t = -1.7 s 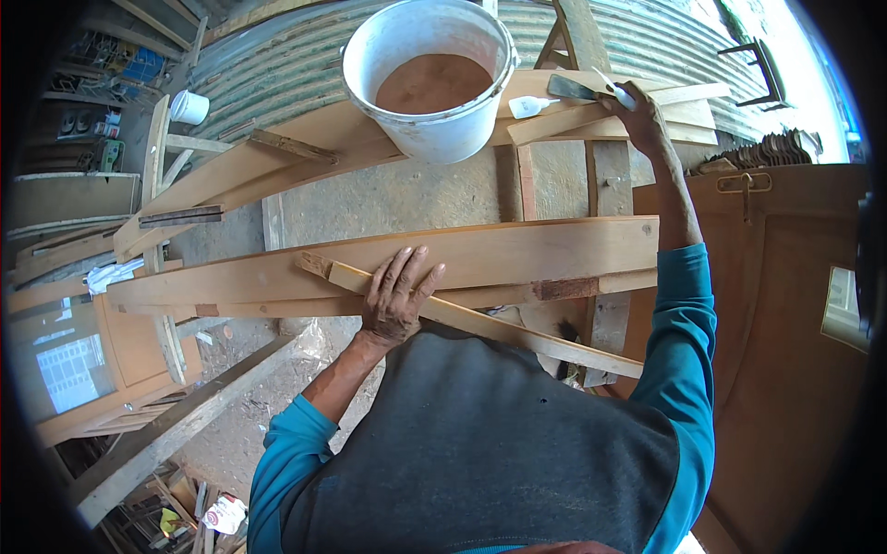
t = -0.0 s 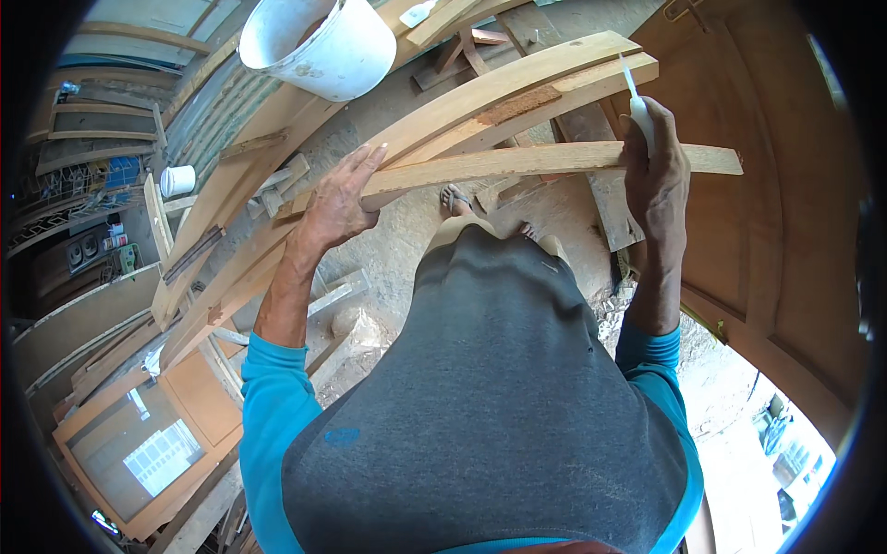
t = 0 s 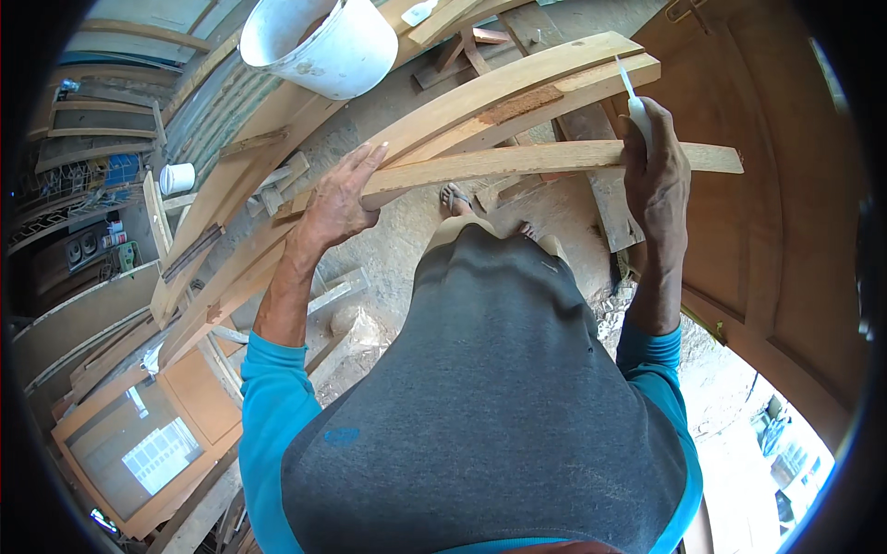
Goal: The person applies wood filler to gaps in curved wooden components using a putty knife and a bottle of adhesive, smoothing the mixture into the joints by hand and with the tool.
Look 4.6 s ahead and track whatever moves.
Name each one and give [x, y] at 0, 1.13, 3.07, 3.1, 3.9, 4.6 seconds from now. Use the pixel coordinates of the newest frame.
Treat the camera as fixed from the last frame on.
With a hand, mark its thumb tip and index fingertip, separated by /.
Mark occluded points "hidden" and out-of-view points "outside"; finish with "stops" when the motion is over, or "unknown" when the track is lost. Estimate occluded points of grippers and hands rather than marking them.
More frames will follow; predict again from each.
white glue bottle with long nozzle: [639, 114] [771, 235] hidden hidden [620, 96] [623, 89]
thin wooden strip: [524, 159] [622, 111] outside outside outside outside
left hand: [369, 210]/[381, 146] [367, 198]/[369, 135] [376, 220]/[382, 155] [375, 218]/[381, 153] [357, 203]/[369, 134] [349, 195]/[368, 131]
right hand: [626, 120]/[636, 100] [765, 229]/[764, 226] outside outside [610, 99]/[613, 93] [625, 84]/[621, 88]

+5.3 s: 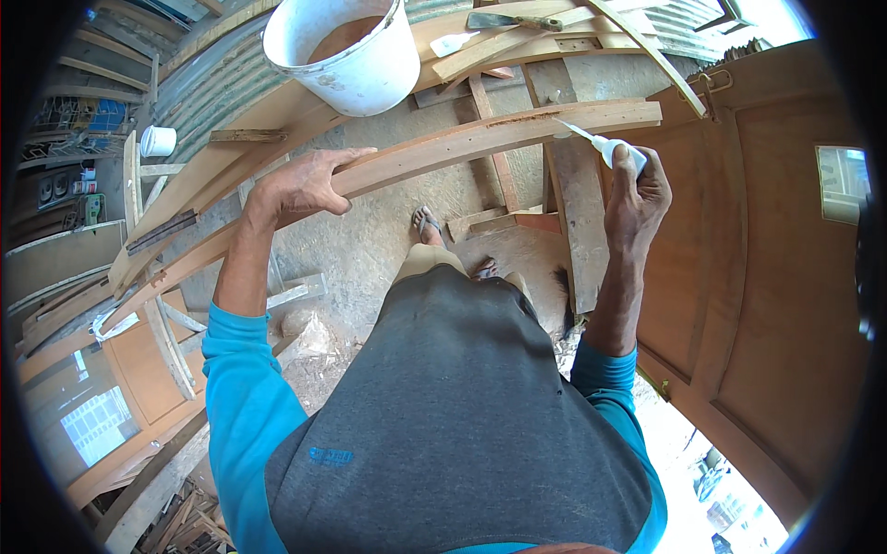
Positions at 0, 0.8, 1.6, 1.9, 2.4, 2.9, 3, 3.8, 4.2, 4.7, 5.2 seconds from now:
white glue bottle with long nozzle: [619, 154] [608, 145] [611, 143] [611, 144] [615, 141] [611, 140] [610, 140] [576, 139] [567, 140] [564, 140] [587, 138]
right hand: [620, 145]/[611, 151] [606, 136]/[600, 143] [610, 135]/[604, 143] [606, 137]/[601, 142] [614, 132]/[609, 140] [608, 134]/[603, 141] [607, 134]/[602, 141] [574, 133]/[571, 136] [564, 132]/[562, 135] [561, 133]/[561, 136] [583, 133]/[583, 136]

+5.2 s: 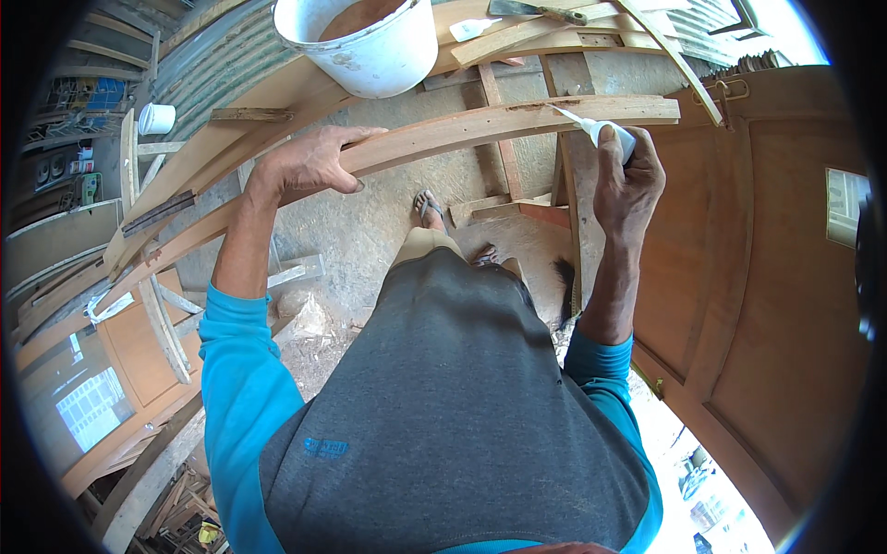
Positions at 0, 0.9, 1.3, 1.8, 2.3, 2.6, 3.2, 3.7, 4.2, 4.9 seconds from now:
white glue bottle with long nozzle: [608, 136] [630, 140] [631, 143] [654, 167] [673, 216] [661, 242] [524, 218] [429, 172] [429, 177] [541, 287]
long rebated wooden plank with filler patches: [392, 147] [392, 147] [392, 149] [396, 154] [403, 172] [409, 175] [372, 203] stops
putty knife with wooden handle: [536, 10] [536, 10] [536, 10] [536, 10] [536, 10] [536, 10] [536, 10] [536, 10] [554, 12] [664, 269]
left hand: [352, 191]/[383, 132] [353, 191]/[381, 134] [354, 192]/[381, 135] [355, 201]/[381, 138] [363, 219]/[384, 158] [371, 219]/[392, 175] [509, 248]/[498, 211] [438, 179]/[439, 171] [442, 182]/[444, 169] [550, 294]/[545, 283]
right hand: [605, 130]/[604, 133] [630, 131]/[623, 138] [632, 135]/[625, 141] [669, 168]/[651, 159] [687, 219]/[674, 214] [667, 247]/[662, 236] [533, 233]/[523, 223] [559, 65]/[556, 46] [589, 29]/[590, 18] [675, 287]/[677, 276]

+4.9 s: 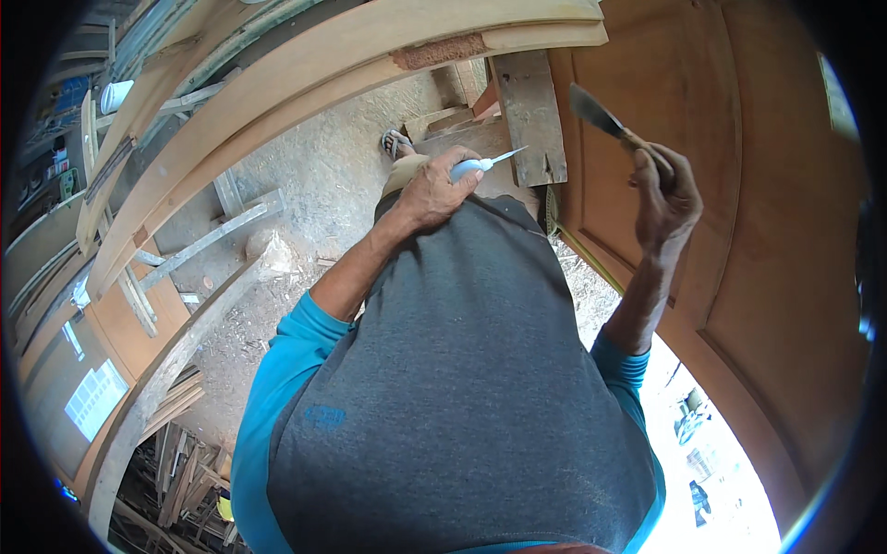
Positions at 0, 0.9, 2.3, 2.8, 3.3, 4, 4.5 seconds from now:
white glue bottle with long nozzle: [470, 169] [469, 176] [468, 178] [444, 177] [431, 162] [201, 69] [220, 10]
putty knife with wooden handle: [621, 133] [566, 178] [553, 169] [558, 167] [624, 109] outside outside
left hand: [480, 175]/[477, 166] [481, 184]/[478, 172] [482, 184]/[478, 172] [458, 184]/[457, 175] [442, 176]/[446, 157] [207, 69]/[202, 63] [226, 9]/[218, 8]
right hand: [638, 153]/[642, 143] [554, 172]/[562, 169] [541, 162]/[549, 162] [545, 165]/[553, 166] [611, 106]/[617, 100] outside outside

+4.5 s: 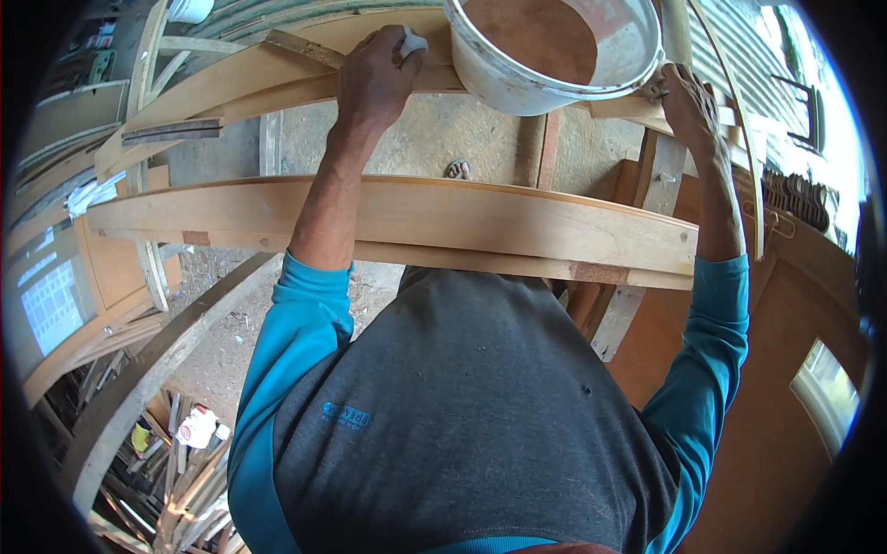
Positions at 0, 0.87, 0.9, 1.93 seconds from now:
putty knife with wooden handle: [654, 91] hidden hidden [652, 69]
left hand: [422, 52]/[409, 38] [416, 62]/[384, 21] [415, 64]/[377, 18] [495, 351]/[495, 312]
right hand: [673, 90]/[666, 69] [701, 113]/[706, 92] [704, 121]/[710, 100] [631, 311]/[644, 297]

